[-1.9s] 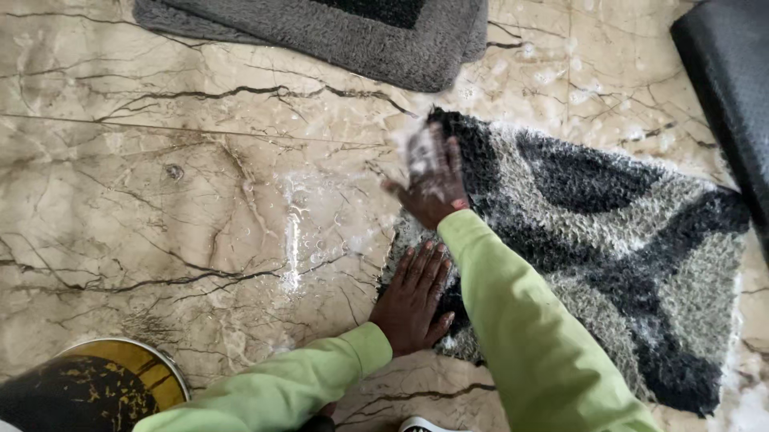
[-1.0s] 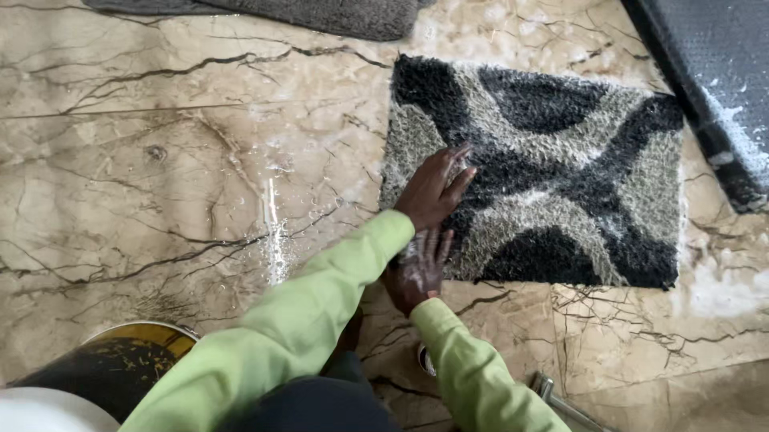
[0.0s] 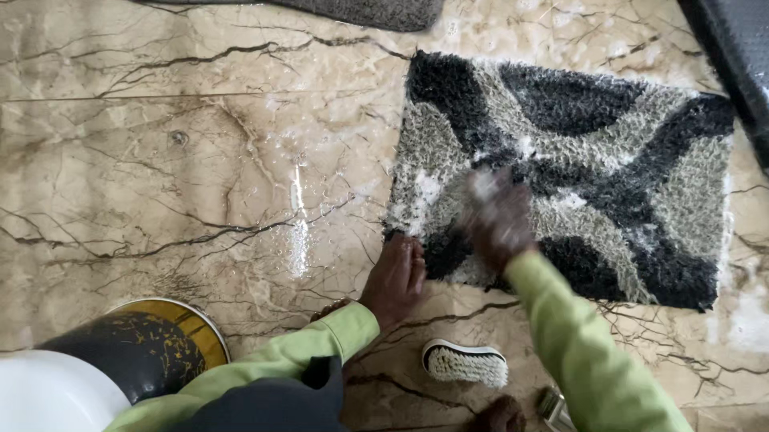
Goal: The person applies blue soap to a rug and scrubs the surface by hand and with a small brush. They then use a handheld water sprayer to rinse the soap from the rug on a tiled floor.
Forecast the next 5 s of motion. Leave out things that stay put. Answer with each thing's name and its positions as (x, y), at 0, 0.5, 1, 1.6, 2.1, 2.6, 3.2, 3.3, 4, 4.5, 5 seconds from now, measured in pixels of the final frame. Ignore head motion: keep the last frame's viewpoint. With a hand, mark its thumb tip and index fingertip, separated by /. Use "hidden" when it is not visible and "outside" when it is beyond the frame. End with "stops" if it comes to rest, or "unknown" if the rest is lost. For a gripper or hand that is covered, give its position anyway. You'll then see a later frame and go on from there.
black and grey patterned shaggy rug: (562, 184) (551, 183) (554, 176) (550, 184) (552, 183) (552, 179) (544, 174) (550, 169) (552, 194) (563, 202) (566, 189)
left hand: (419, 263)/(415, 252) (484, 219)/(474, 169) (491, 219)/(471, 165) (502, 256)/(500, 201) (489, 240)/(497, 204) (491, 241)/(499, 203) (492, 235)/(495, 195) (493, 233)/(496, 193) (490, 237)/(501, 201) (485, 252)/(494, 221) (485, 249)/(495, 219)
right hand: (452, 214)/(462, 179) (558, 228)/(589, 202) (553, 226)/(597, 213) (604, 218)/(641, 218) (563, 242)/(598, 235) (600, 244)/(642, 245) (635, 180)/(682, 181) (572, 190)/(625, 176) (656, 162)/(697, 172) (456, 118)/(481, 78) (426, 144)/(445, 97)

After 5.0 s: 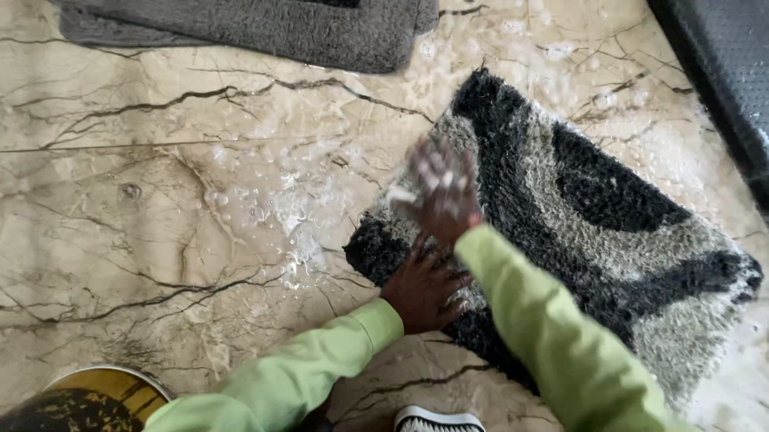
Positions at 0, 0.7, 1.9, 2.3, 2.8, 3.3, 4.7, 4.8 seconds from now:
black and grey patterned shaggy rug: (547, 246) (555, 261) (561, 279) (539, 268) (544, 288) (532, 279) (566, 284) (560, 281)
left hand: (465, 309)/(474, 274) (480, 309)/(493, 266) (480, 313)/(492, 268) (478, 317)/(488, 271) (453, 306)/(459, 258) (446, 269)/(423, 213) (496, 177)/(460, 116) (483, 202)/(442, 138)
right hand: (397, 196)/(416, 146) (656, 233)/(680, 245) (504, 294)/(559, 288) (643, 378)/(682, 411) (547, 294)/(589, 280) (576, 315)/(616, 307) (587, 330)/(610, 318) (586, 326)/(610, 313)

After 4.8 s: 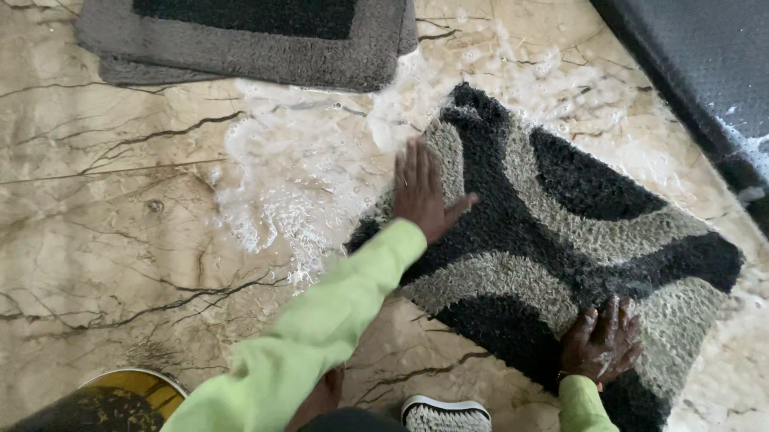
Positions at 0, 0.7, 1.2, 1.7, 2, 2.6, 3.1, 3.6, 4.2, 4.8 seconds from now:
black and grey patterned shaggy rug: (550, 256) (558, 253) (541, 267) (595, 293) stops
left hand: (478, 196)/(436, 143) (488, 259)/(464, 203) (490, 263)/(464, 208) (503, 273)/(479, 216) (496, 278)/(472, 219) (492, 279)/(468, 219) (495, 270)/(468, 210) (496, 270)/(468, 208) (464, 273)/(460, 217) (521, 306)/(524, 259)
right hand: (592, 313)/(614, 300) (484, 165)/(523, 139) (675, 302)/(736, 327) (659, 363)/(706, 371) outside outside outside outside outside (560, 352)/(610, 341)

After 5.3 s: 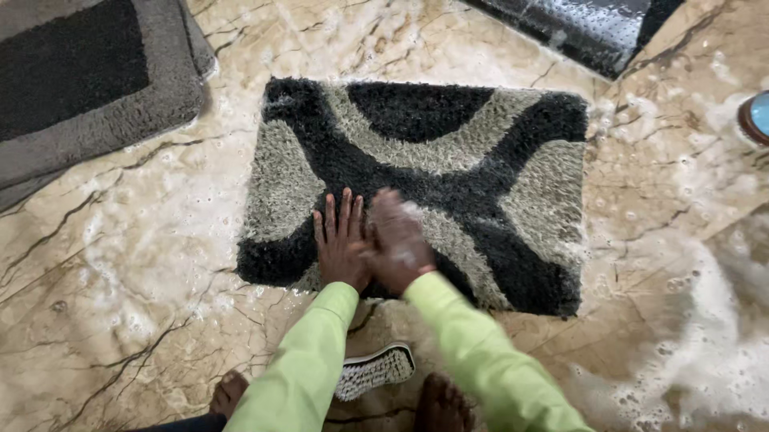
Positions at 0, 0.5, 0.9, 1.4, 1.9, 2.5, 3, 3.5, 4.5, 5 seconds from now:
left hand: (371, 224)/(357, 192) (378, 223)/(354, 189) (372, 223)/(354, 189) (367, 220)/(349, 190) (371, 218)/(353, 184) (415, 137)/(395, 98) (432, 167)/(413, 114) (324, 118)/(277, 93) (400, 250)/(347, 209) (277, 272)/(216, 257)
right hand: (358, 254)/(385, 201) (358, 222)/(363, 178) (509, 125)/(546, 111) (341, 135)/(376, 100) (446, 146)/(485, 119) (457, 166)/(473, 136) (456, 168)/(474, 137) (446, 170)/(460, 138) stops

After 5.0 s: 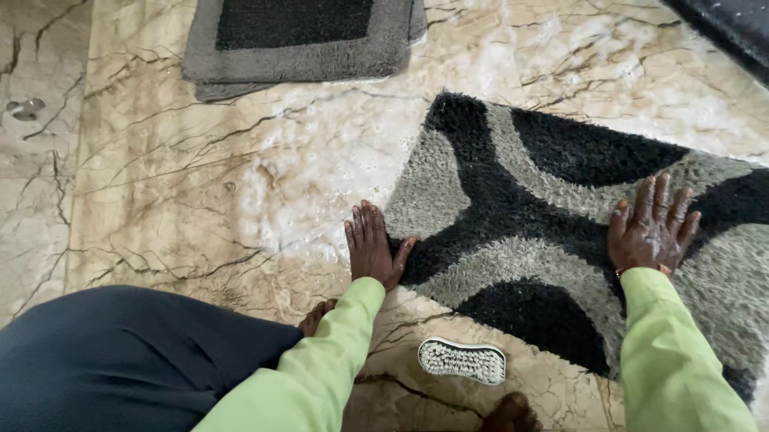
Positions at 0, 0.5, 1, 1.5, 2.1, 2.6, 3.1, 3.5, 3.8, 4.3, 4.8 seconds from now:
small white scrub brush: (461, 361) (461, 361) (461, 361) (461, 361) (461, 361) (519, 316) (601, 255) (584, 268) (577, 277) stops
left hand: (412, 237)/(370, 204) (461, 250)/(446, 211) (465, 250)/(444, 210) (465, 247)/(444, 207) (468, 241)/(451, 205) (465, 241)/(449, 203) (478, 252)/(468, 216) (479, 253)/(472, 217) (482, 244)/(474, 208) (473, 259)/(465, 222) (591, 291)/(612, 294)
right hand: (622, 205)/(650, 178) (525, 283)/(560, 254) (515, 262)/(559, 233) (498, 302)/(543, 274) (483, 315)/(502, 282) (509, 344)/(534, 319) (577, 265)/(632, 258) (568, 285)/(616, 270) outside (585, 366)/(597, 359) (607, 290)/(626, 274)

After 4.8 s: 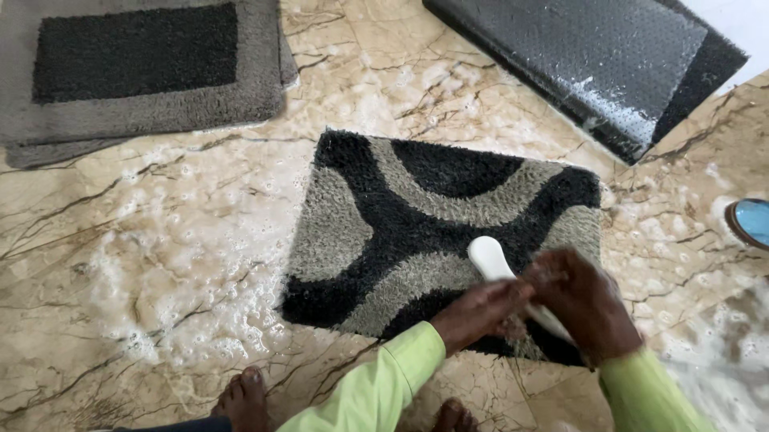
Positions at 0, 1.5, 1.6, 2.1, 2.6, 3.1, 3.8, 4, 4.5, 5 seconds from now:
chrome handheld water sprayer with hose: (541, 294) (499, 263) (495, 251) (518, 238) (511, 236) (524, 228) (530, 231) (539, 222) (522, 242) (526, 247)
left hand: (523, 291)/(534, 290) (432, 220)/(442, 226) (429, 221)/(438, 222) (421, 220)/(422, 212) (398, 211)/(400, 206) (396, 207)/(390, 198) (389, 209)/(387, 202) (390, 211)/(388, 203) (414, 230)/(413, 224) (409, 232)/(413, 235)
right hand: (531, 287)/(540, 271) (481, 287)/(492, 283) (476, 274)/(484, 259) (493, 253)/(499, 250) (493, 251)/(490, 235) (498, 241)/(503, 239) (500, 246)/(503, 235) (510, 238)/(518, 229) (492, 257)/(496, 248) (499, 267)/(502, 256)

